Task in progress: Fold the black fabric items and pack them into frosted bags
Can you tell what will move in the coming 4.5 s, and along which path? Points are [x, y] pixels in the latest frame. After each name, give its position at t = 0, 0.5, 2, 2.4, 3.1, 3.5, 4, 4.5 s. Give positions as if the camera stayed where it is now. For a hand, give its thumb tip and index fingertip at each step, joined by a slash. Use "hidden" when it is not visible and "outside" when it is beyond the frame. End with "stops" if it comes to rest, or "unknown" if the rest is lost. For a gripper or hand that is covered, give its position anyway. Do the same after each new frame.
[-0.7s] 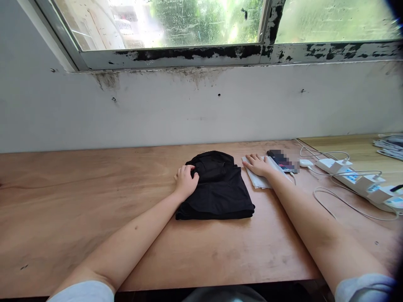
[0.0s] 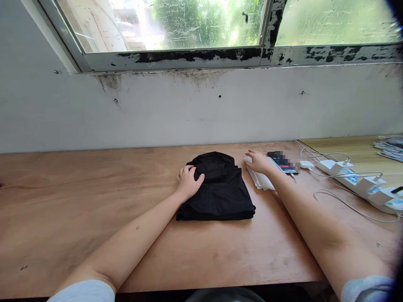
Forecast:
left hand: [201, 174]/[198, 169] [197, 173]/[200, 177] [205, 168]/[201, 157] [172, 146]/[170, 134] [207, 178]/[201, 168] unknown
right hand: [245, 161]/[244, 155] [224, 160]/[222, 165] [215, 161]/[212, 154] [248, 144]/[244, 135] [217, 176]/[216, 163] [232, 160]/[232, 157] [249, 170]/[247, 167] [249, 161]/[248, 161]

